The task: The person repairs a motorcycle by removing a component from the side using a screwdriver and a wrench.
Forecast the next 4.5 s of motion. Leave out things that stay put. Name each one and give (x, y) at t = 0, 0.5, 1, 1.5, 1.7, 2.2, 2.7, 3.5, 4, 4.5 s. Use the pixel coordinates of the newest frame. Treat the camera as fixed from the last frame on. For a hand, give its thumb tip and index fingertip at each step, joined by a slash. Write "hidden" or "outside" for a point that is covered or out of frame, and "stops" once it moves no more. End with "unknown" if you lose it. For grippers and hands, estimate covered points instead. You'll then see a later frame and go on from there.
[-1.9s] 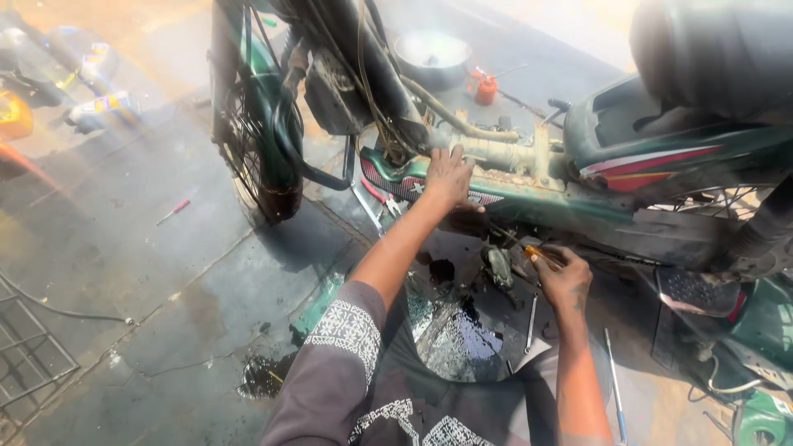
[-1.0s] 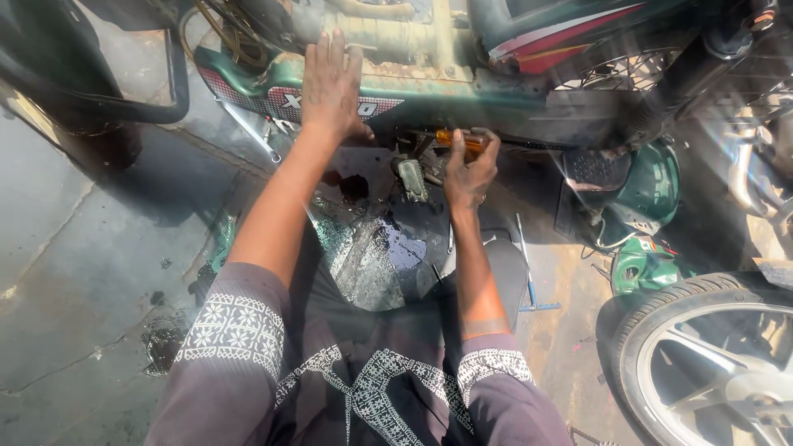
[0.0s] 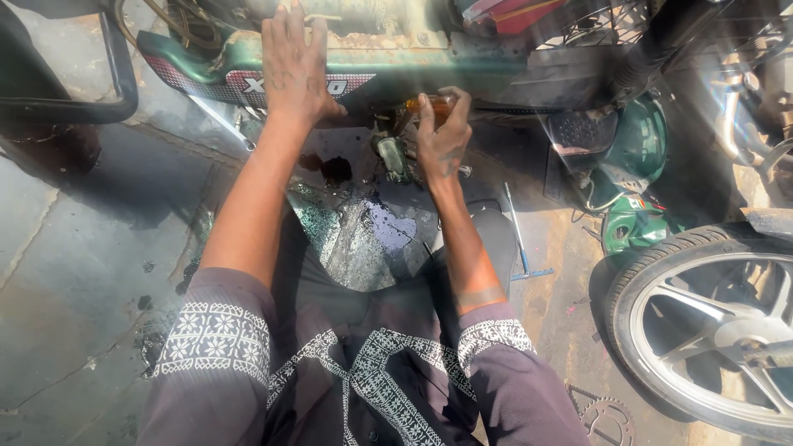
orange-handled screwdriver: (413, 105) (421, 119) (425, 136) (390, 154) (380, 158) (360, 147) (374, 155) (351, 159) (342, 152) (341, 148)
left hand: (341, 110)/(314, 21) (339, 104)/(316, 23) (337, 103)/(314, 22) (339, 103)/(317, 24) (344, 99)/(322, 14) (347, 98)/(326, 20) (347, 97)/(325, 22) (350, 102)/(329, 27) (355, 99)/(334, 21) (355, 104)/(336, 17)
right hand: (420, 101)/(437, 93) (438, 117)/(455, 113) (431, 140)/(449, 137) (391, 175)/(406, 174) (374, 170)/(398, 164) (354, 142)/(345, 153) (365, 152)/(357, 166) (340, 158)/(332, 170) (331, 146)/(321, 154) (324, 139)/(318, 149)

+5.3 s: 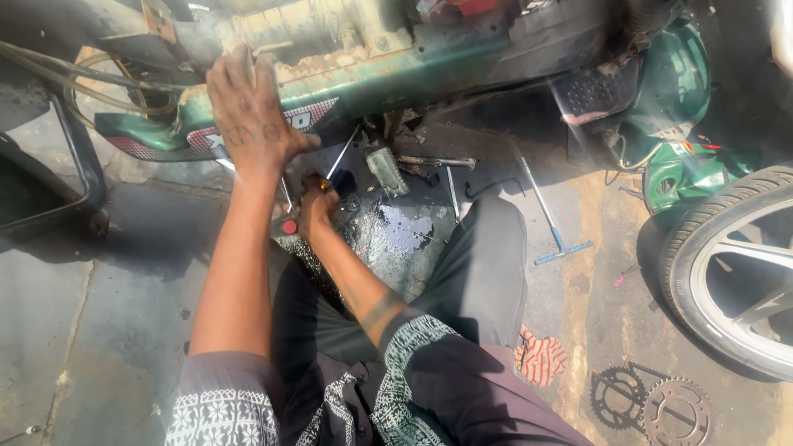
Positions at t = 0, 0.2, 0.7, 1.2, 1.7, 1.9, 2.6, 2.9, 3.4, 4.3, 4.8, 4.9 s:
orange-handled screwdriver: (331, 175) (342, 177) (339, 174) (341, 151) (370, 160) (370, 162) (429, 150) (451, 167) (412, 167) (440, 184) (573, 290) (573, 292)
left hand: (318, 145)/(268, 70) (317, 143)/(268, 69) (315, 139)/(264, 67) (313, 144)/(268, 79) (322, 146)/(265, 77) (319, 143)/(261, 71) (314, 145)/(255, 75) (310, 144)/(251, 74) (312, 135)/(252, 65) (317, 135)/(252, 62) unknown
right hand: (308, 181)/(311, 187) (318, 184)/(317, 187) (319, 180)/(318, 187) (324, 152)/(325, 161) (354, 179)/(361, 189) (362, 184)/(362, 187) (441, 157)/(444, 143) (456, 175)/(461, 164) (428, 179)/(432, 166) (466, 215)/(439, 203) (536, 290)/(538, 296) (546, 301)/(551, 306)

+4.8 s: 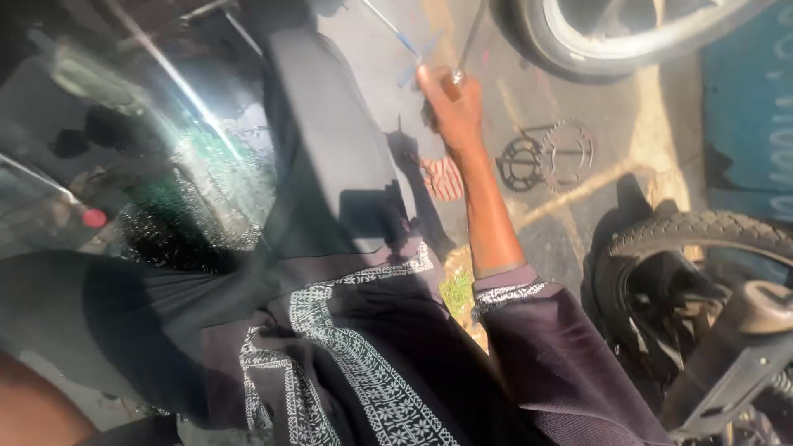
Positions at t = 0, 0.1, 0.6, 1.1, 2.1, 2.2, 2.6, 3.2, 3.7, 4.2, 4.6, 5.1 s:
orange-handled screwdriver: (461, 68) (469, 75) (503, 97) (77, 61) (127, 148) (138, 157) (135, 119) (179, 112) (132, 97) (157, 127) (161, 131) (211, 138)
red striped rag: (442, 177) (442, 177) (445, 88) outside outside outside (15, 119) (28, 153) (20, 165) (12, 179) outside (55, 105)
right hand: (425, 89)/(430, 96) (447, 101)/(454, 104) (470, 105)/(471, 102) (103, 99)/(94, 72) (134, 145)/(135, 167) (140, 149)/(145, 176) (140, 105)/(143, 147) (163, 117)/(165, 109) (158, 107)/(119, 78) (176, 135)/(142, 113) (179, 143)/(154, 116) (209, 153)/(197, 129)

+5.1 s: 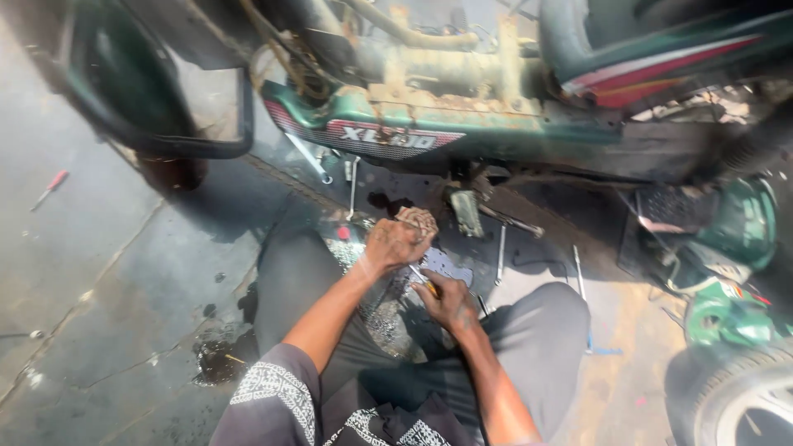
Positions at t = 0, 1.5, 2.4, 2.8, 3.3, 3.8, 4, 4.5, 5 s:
orange-handled screwdriver: (426, 282) (452, 257) stops
red striped rag: (416, 227) (377, 242) stops
left hand: (425, 239)/(422, 238) (452, 248)/(457, 236) (451, 243)/(449, 225) (449, 244)/(440, 220) (451, 243)/(455, 238) (455, 244)/(461, 244) (456, 244)/(462, 244) (454, 245)/(459, 243) (447, 241)/(454, 247)
right hand: (417, 288)/(424, 272) (461, 253)/(450, 254) (463, 250)/(453, 250) (463, 253)/(451, 254) (462, 253)/(452, 253) (463, 252)/(454, 254) (464, 253)/(454, 255) (464, 253)/(452, 256) (454, 248)/(445, 253)

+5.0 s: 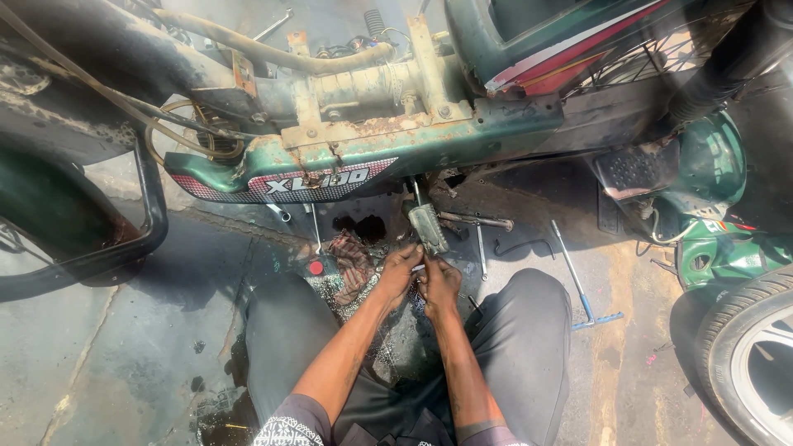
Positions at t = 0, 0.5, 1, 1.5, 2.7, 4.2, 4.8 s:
left hand: (420, 248)/(428, 252) (417, 246)/(427, 249) (421, 246)/(428, 248) (424, 249)/(429, 249) (421, 249)/(426, 244) (423, 247)/(424, 239) (426, 244)/(421, 231)

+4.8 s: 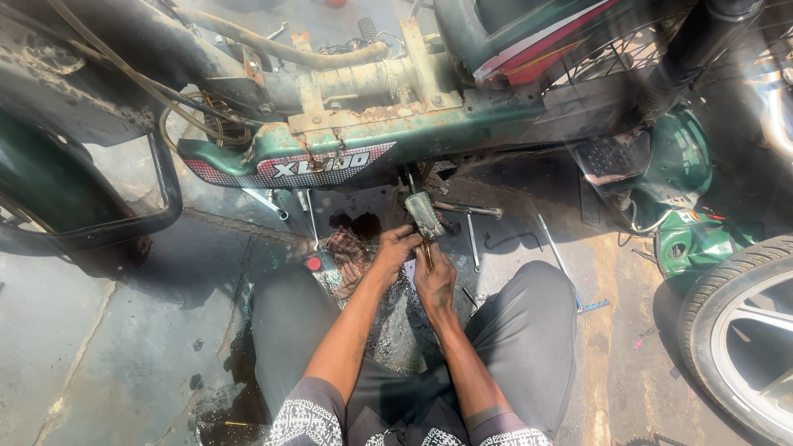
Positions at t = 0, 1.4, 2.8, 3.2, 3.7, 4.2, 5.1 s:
left hand: (420, 237)/(414, 227) (417, 237)/(422, 236) stops

